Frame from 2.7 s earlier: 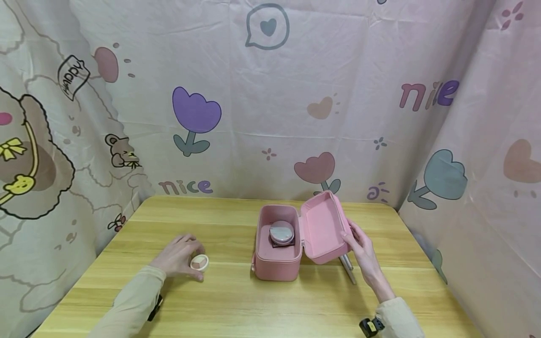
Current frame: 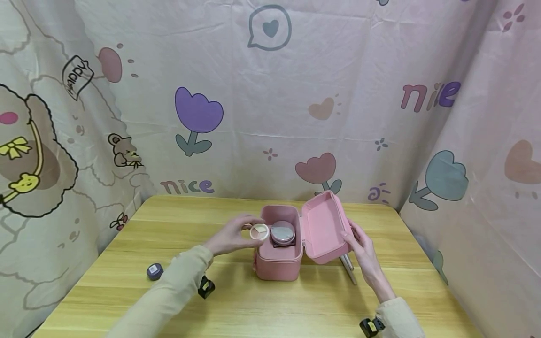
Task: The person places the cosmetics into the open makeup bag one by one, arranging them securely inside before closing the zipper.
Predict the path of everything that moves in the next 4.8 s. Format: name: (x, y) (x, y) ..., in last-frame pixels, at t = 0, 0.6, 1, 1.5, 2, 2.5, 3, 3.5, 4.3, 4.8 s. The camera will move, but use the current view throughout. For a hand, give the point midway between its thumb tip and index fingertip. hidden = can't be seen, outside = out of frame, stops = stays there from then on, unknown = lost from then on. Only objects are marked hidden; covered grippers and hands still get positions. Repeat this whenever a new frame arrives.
small round concealer palette: (260, 232) (275, 234) (282, 237) (287, 245) (288, 248) stops
left hand: (259, 236) (273, 239) (280, 243) (283, 253) (283, 255) (286, 255) (286, 253) (288, 238) (252, 227) (214, 234)

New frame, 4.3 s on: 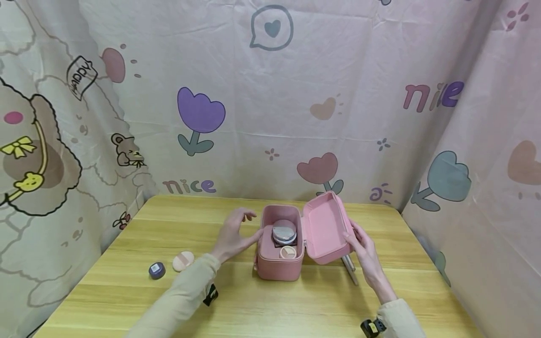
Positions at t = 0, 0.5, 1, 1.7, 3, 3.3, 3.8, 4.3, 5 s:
round peach powder puff: (183, 261) (183, 261) (183, 261) (186, 260) (208, 243) (224, 235) (249, 228) (263, 220) (274, 215)
left hand: (253, 226) (216, 234) (189, 255) (181, 265) (203, 246) (219, 238) (245, 231) (259, 223) (271, 217)

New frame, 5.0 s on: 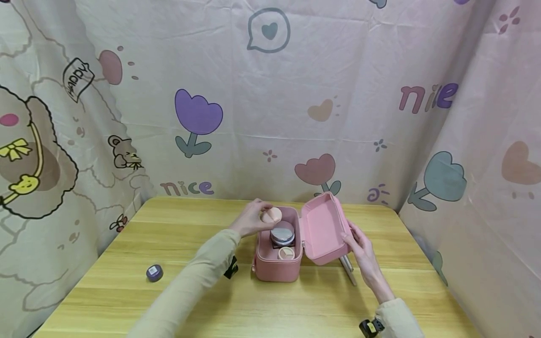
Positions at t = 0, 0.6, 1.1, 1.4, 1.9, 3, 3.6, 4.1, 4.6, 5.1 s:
round peach powder puff: (272, 216) (280, 218) (285, 220) (286, 220) (285, 228) stops
left hand: (269, 218) (277, 221) (280, 225) (281, 225) (281, 223) (251, 217) (211, 228) (177, 241) (155, 263) (148, 276)

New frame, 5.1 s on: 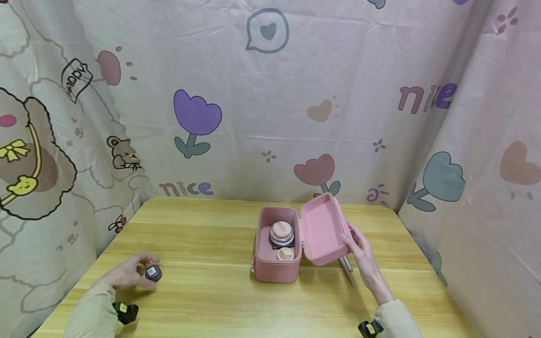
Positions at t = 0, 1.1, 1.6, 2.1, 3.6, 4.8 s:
small dark purple jar: (153, 273) (162, 263) (180, 248) (202, 238) (255, 226) (279, 231)
left hand: (147, 277) (158, 267) (175, 252) (198, 239) (252, 229) (276, 235)

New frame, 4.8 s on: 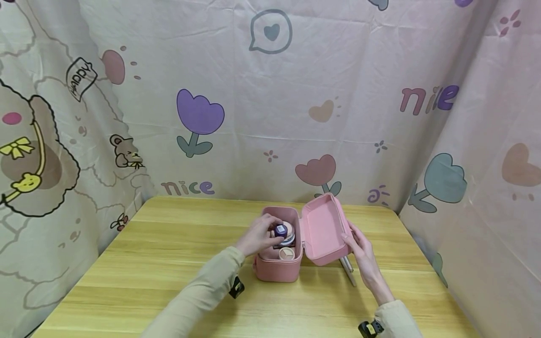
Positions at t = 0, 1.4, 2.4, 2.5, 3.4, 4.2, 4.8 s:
small dark purple jar: (281, 231) (289, 244) stops
left hand: (278, 235) (285, 250) (285, 249) (285, 248) (278, 234) (260, 216) (255, 216)

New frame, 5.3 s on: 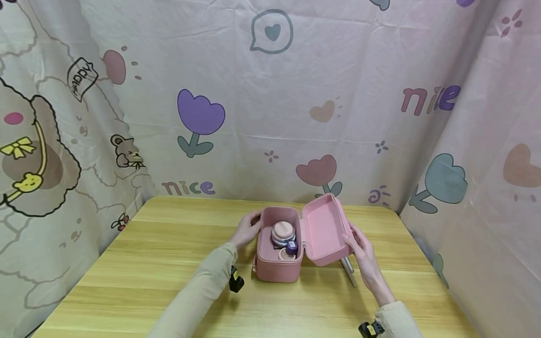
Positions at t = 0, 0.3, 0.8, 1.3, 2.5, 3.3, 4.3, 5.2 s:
left hand: (258, 218) (258, 219) (256, 220) (253, 222) (246, 229) (243, 232) (242, 221) (239, 229)
right hand: (342, 229) (342, 229) (341, 227) (339, 223) (330, 210) (326, 205) (329, 207) (319, 240)

